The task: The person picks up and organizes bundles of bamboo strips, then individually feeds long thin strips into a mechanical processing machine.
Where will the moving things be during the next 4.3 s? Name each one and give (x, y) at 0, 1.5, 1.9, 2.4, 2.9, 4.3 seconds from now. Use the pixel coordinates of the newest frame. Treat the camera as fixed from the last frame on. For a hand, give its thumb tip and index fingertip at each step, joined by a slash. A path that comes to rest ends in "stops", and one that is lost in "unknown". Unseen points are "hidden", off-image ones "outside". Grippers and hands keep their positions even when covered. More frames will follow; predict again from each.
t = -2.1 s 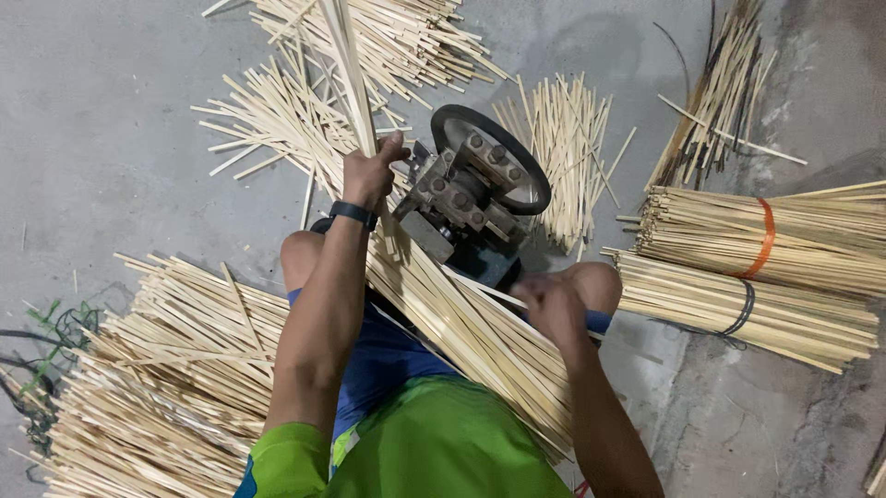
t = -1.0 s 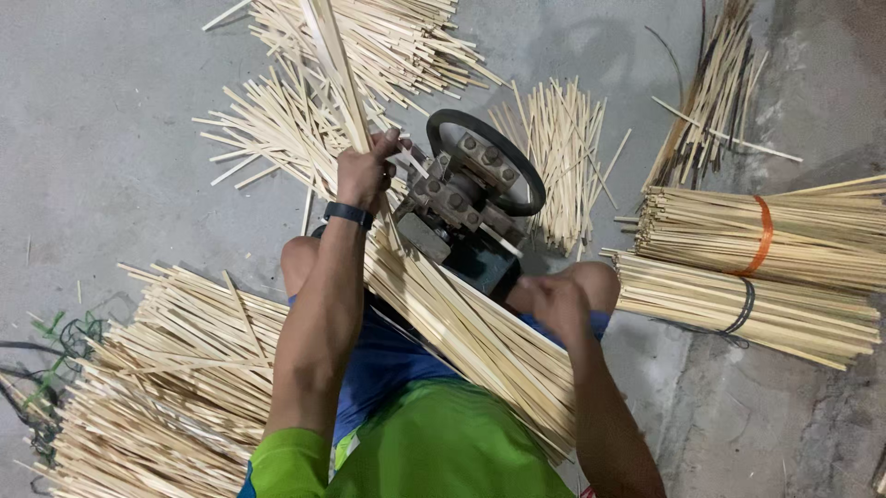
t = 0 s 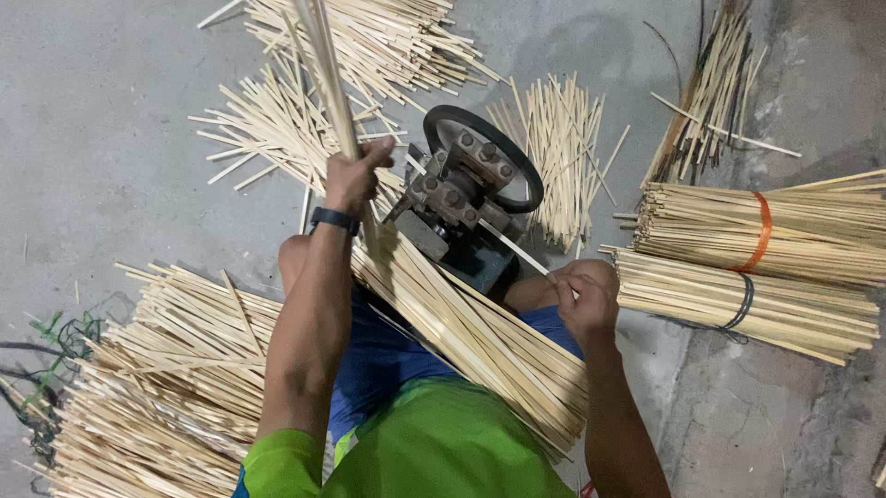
loose handful of long bamboo strips: (331, 83) (346, 76) (290, 29) (613, 270) (330, 76) (313, 82)
long thin bamboo strip: hidden (491, 228) (348, 106) (579, 279) (553, 268) hidden
left hand: (386, 143)/(380, 159) (399, 138)/(396, 147) (330, 59)/(337, 49) (494, 238)/(506, 233) (385, 125)/(377, 124) (369, 130)/(368, 146)
right hand: (559, 280)/(554, 278) (542, 272)/(548, 268) (528, 278)/(533, 268) (553, 277)/(555, 267) (543, 266)/(551, 259) (597, 310)/(605, 308)

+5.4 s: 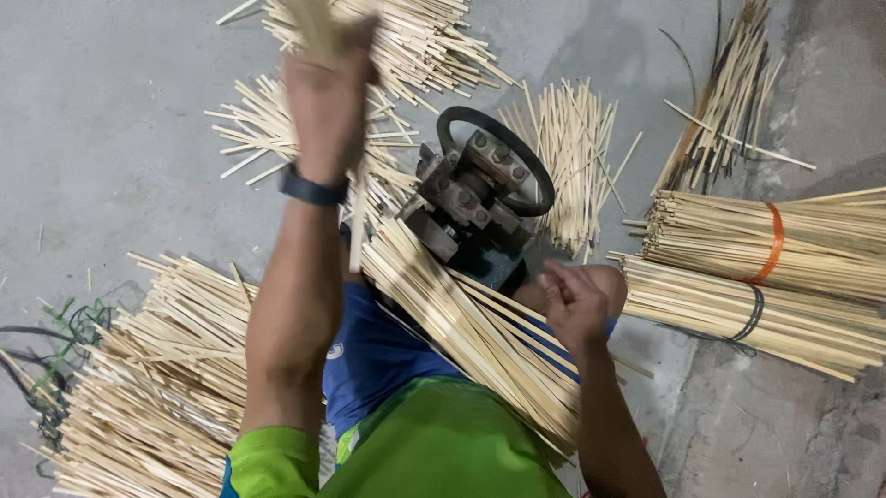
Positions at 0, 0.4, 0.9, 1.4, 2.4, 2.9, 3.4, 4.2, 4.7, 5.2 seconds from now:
loose handful of long bamboo strips: (313, 21) (631, 228) (342, 87) (361, 82) (350, 77) (283, 10) (676, 167) (322, 83) (378, 89) (272, 74)
long thin bamboo strip: (360, 152) (599, 274) (594, 303) hidden hidden hidden hidden hidden hidden hidden
long thin bamboo strip: hidden hidden hidden (548, 320) (507, 241) (385, 78) (661, 197) (613, 324) (505, 244) hidden
left hand: (365, 35)/(377, 36) (543, 271)/(556, 262) (393, 128)/(393, 143) (407, 127)/(413, 144) (406, 132)/(408, 148) (348, 14)/(355, 24) (596, 217)/(609, 209) (365, 121)/(381, 140) (420, 137)/(419, 158) (326, 86)/(344, 99)
right hand: (543, 280)/(545, 263) (624, 249)/(614, 242) (572, 288)/(572, 285) (522, 313)/(526, 306) (556, 281)/(555, 274) (537, 272)/(540, 262) (579, 241)/(580, 225) (627, 337)/(624, 335) (558, 302)/(563, 302) (599, 338)/(603, 336)

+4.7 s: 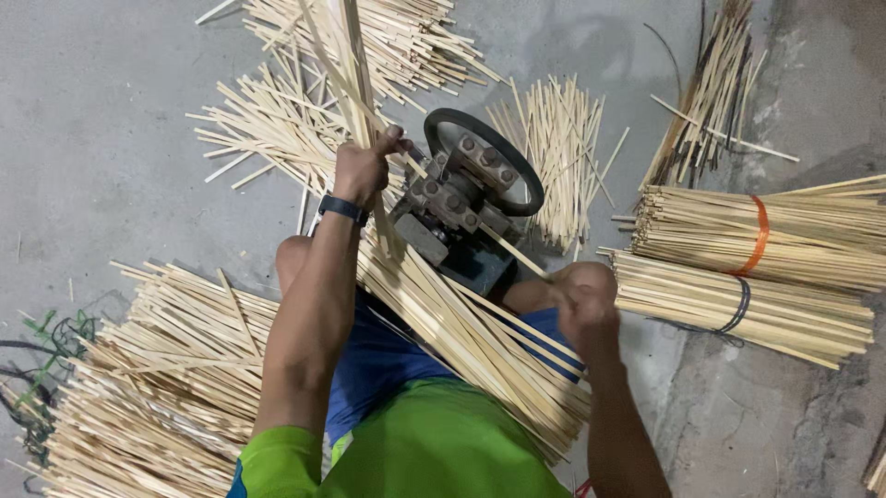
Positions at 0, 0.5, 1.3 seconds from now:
loose handful of long bamboo strips: (353, 80) (238, 68) (323, 77)
long thin bamboo strip: hidden (577, 319) (410, 166)
left hand: (400, 129)/(400, 150) (297, 79)/(317, 92) (381, 125)/(385, 140)
right hand: (547, 291)/(551, 290) (588, 324)/(593, 321) (524, 300)/(529, 296)

